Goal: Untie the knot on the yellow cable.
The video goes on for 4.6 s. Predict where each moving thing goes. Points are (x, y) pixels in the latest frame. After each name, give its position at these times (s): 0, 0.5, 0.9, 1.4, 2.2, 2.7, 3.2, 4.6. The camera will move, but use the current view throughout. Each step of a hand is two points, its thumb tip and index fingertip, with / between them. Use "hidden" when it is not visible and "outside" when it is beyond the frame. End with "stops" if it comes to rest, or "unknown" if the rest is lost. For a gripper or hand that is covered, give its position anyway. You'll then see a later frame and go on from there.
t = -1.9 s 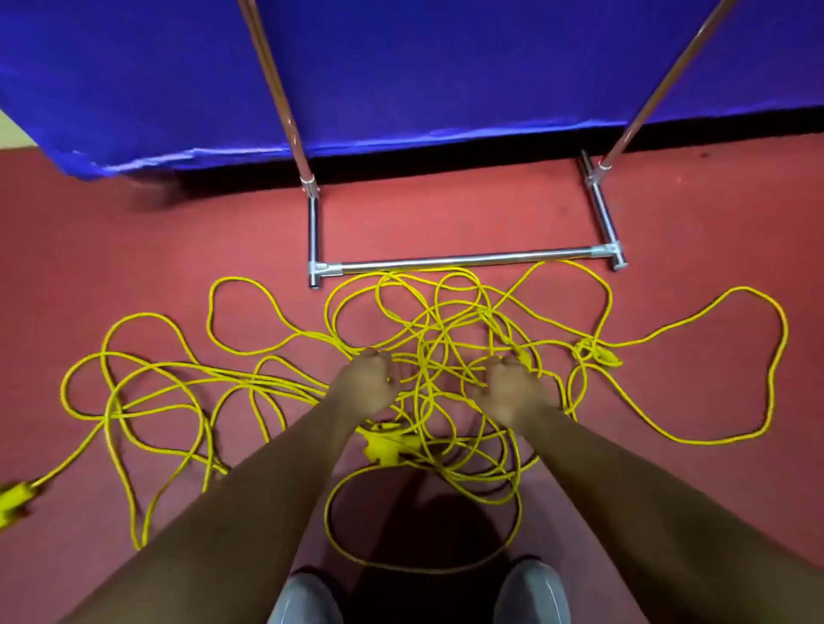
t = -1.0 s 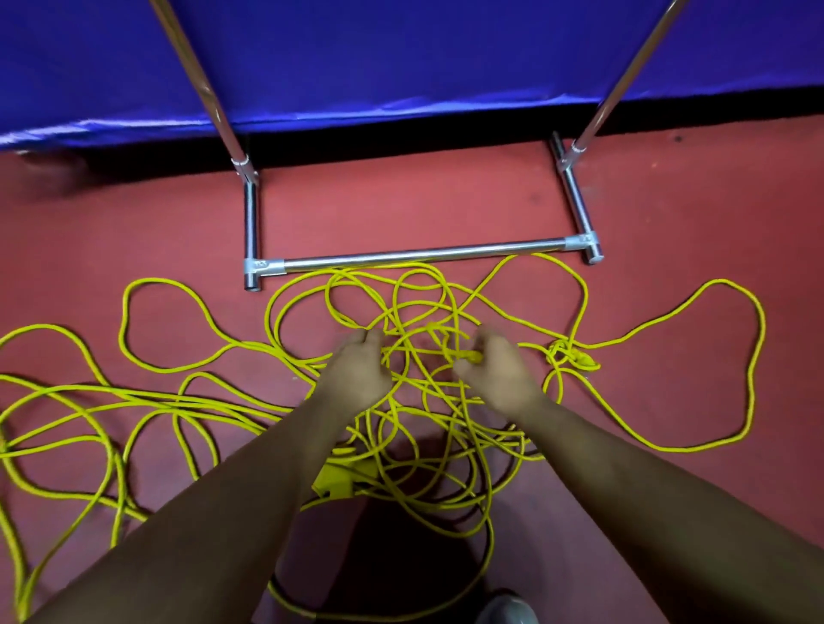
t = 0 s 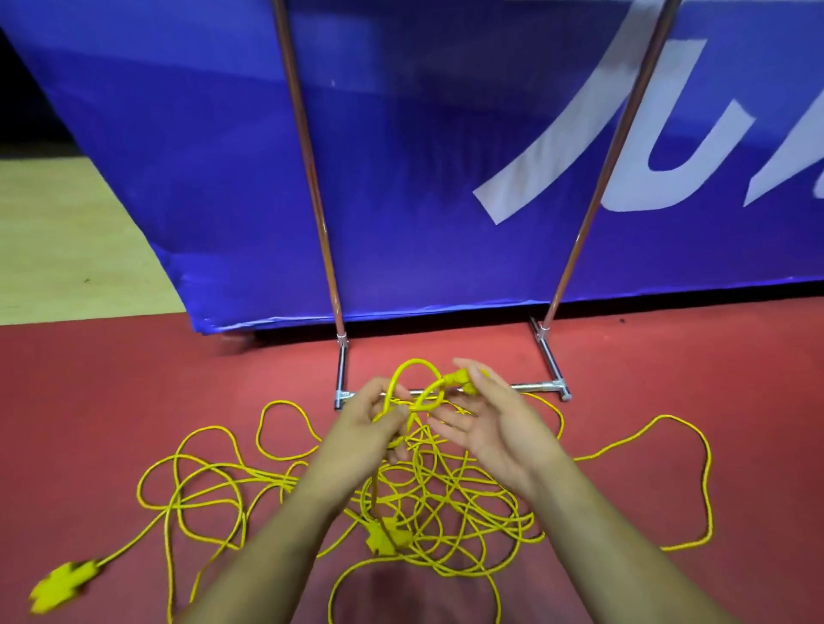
yellow extension cable: (406, 444) (423, 421) (427, 422) (419, 427) (419, 423) (411, 436) (431, 439) (437, 462)
left hand: (406, 406)/(412, 401) (411, 352)/(422, 370) (421, 352)/(427, 368) (429, 380)/(436, 398) (399, 352)/(402, 354) (385, 331)/(387, 328) (398, 329)/(414, 342) (420, 381)/(424, 375)
right hand: (464, 366)/(450, 362) (474, 343)/(444, 344) (453, 376)/(441, 368) (440, 377)/(472, 375) (459, 333)/(465, 340) (441, 396)/(418, 362) (428, 357)/(423, 393) (452, 390)/(439, 381)

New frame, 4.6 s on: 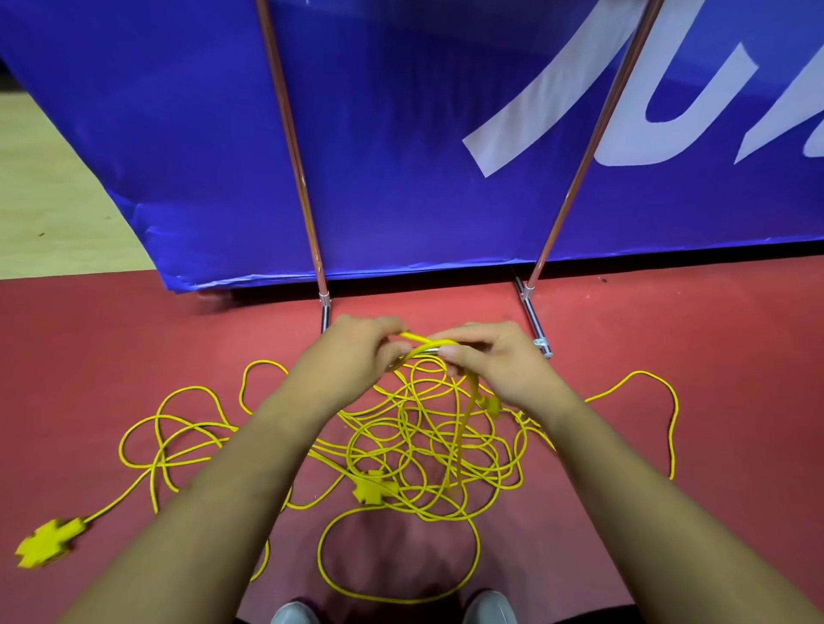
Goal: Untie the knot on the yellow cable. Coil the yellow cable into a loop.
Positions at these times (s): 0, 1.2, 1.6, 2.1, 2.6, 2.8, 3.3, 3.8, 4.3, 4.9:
yellow extension cable: (425, 418) (425, 424) (429, 419) (424, 433) (420, 421) (422, 415) (449, 428) (440, 414) (445, 429) (429, 422)
left hand: (408, 338)/(412, 333) (420, 361)/(413, 301) (371, 314)/(382, 326) (411, 387)/(403, 405) (406, 345)/(396, 309) (362, 350)/(367, 357) (432, 316)/(428, 333) (397, 326)/(386, 350) (431, 349)/(422, 364) (349, 276)/(367, 291)
right hand: (440, 347)/(428, 339) (429, 359)/(409, 358) (475, 326)/(472, 335) (486, 339)/(469, 335) (443, 289)/(424, 288) (509, 263)/(489, 260) (456, 310)/(450, 321) (507, 325)/(510, 316) (488, 299)/(482, 298) (490, 349)/(494, 352)

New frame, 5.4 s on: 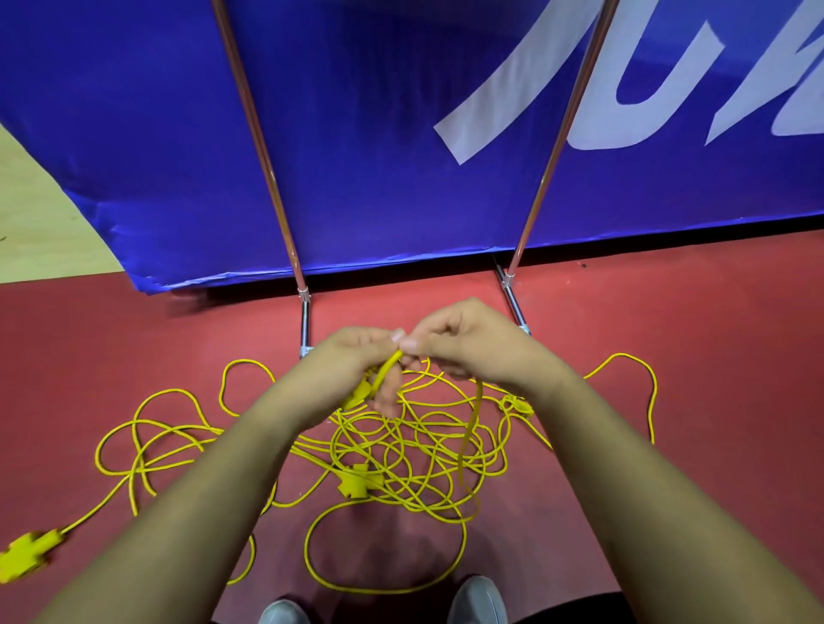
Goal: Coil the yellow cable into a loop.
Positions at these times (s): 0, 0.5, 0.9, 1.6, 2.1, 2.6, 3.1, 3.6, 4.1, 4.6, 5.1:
yellow extension cable: (406, 425) (405, 422) (411, 405) (431, 391) (425, 412) (408, 407) (403, 399) (407, 403) (408, 403) (391, 403) (387, 410)
left hand: (408, 332)/(417, 370) (391, 347)/(405, 377) (370, 317)/(382, 346) (404, 299)/(407, 324) (425, 331)/(436, 359) (377, 301)/(372, 328) (364, 310)/(398, 331) (398, 332)/(407, 359) (353, 276)/(352, 309) (333, 268)/(350, 288) (381, 319)/(383, 344)
right hand: (402, 341)/(410, 362) (424, 343)/(424, 354) (465, 344)/(466, 345) (480, 361)/(492, 370) (439, 333)/(436, 331) (460, 343)/(466, 344) (467, 313)/(452, 303) (416, 329)/(414, 319) (469, 343)/(473, 343) (452, 348)/(465, 365) (412, 323)/(416, 345)

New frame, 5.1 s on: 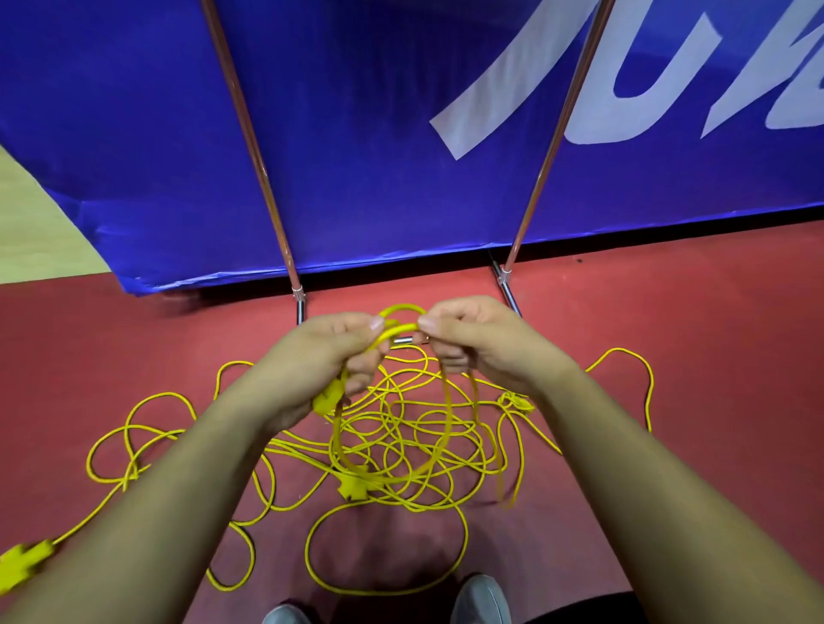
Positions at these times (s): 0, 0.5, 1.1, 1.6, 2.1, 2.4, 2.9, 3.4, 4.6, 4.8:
yellow extension cable: (393, 418) (391, 418) (387, 409) (389, 413) (390, 427) (393, 412) (390, 414) (388, 414) (360, 405) (369, 409)
left hand: (385, 324)/(387, 349) (363, 334)/(376, 350) (360, 345)/(357, 369) (350, 323)/(351, 340) (370, 358)/(381, 380) (329, 313)/(329, 332) (330, 353)/(341, 356) (369, 339)/(357, 352) (300, 269)/(315, 290) (340, 285)/(355, 305)
right hand: (417, 326)/(421, 349) (441, 332)/(431, 327) (449, 344)/(447, 341) (423, 365)/(435, 369) (378, 362)/(376, 365) (446, 356)/(460, 364) (419, 340)/(407, 335) (413, 324)/(402, 311) (433, 371)/(443, 372) (418, 399)/(414, 412)

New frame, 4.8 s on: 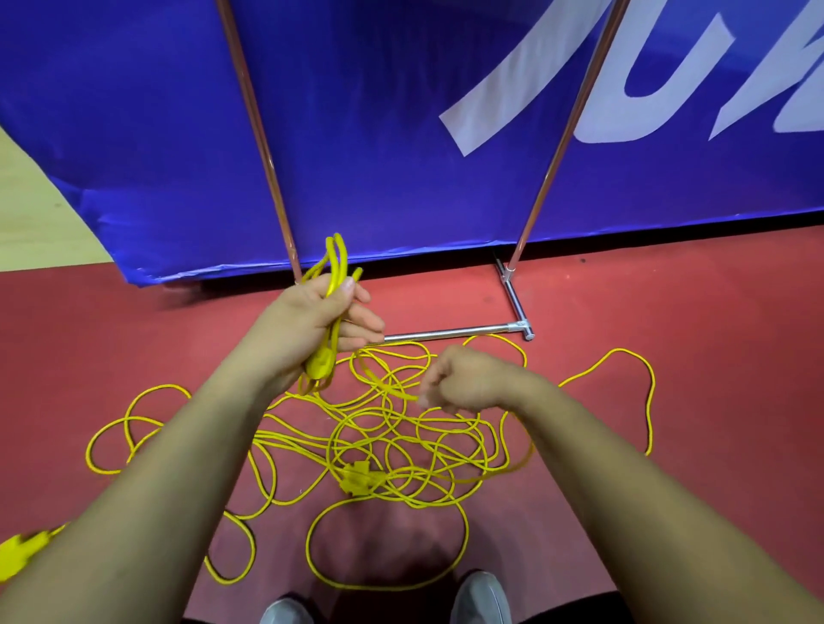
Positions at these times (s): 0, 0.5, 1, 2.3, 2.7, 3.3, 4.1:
left hand: (354, 280)/(369, 300) (366, 283)/(363, 304) (379, 299)/(391, 322) (364, 330)/(371, 351) (386, 316)/(386, 343) (324, 267)/(349, 287) (373, 320)/(380, 331)
right hand: (428, 396)/(424, 409) (457, 338)/(457, 339) (396, 299)/(397, 295) (450, 326)/(443, 324) (411, 328)/(416, 313) (465, 350)/(475, 358) (428, 344)/(428, 343)

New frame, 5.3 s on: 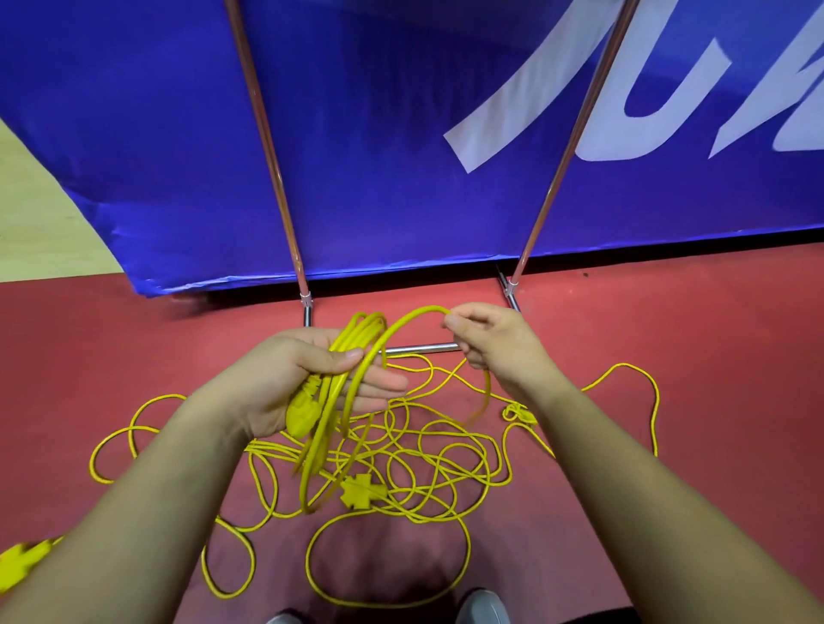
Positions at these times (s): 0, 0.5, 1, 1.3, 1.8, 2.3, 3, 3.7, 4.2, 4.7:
left hand: (373, 366)/(386, 369) (366, 350)/(389, 357) (362, 337)/(355, 349) (356, 344)/(374, 357) (368, 356)/(367, 367) (377, 357)/(376, 372) (330, 303)/(348, 321) (371, 366)/(371, 358) (347, 362)/(360, 360) (343, 342)/(332, 342)
right hand: (446, 321)/(445, 328) (402, 327)/(390, 327) (441, 352)/(441, 346) (437, 326)/(414, 316) (428, 355)/(432, 364) (407, 330)/(408, 331) (438, 378)/(447, 376) (399, 352)/(388, 335) (453, 317)/(450, 322) (412, 383)/(426, 386)

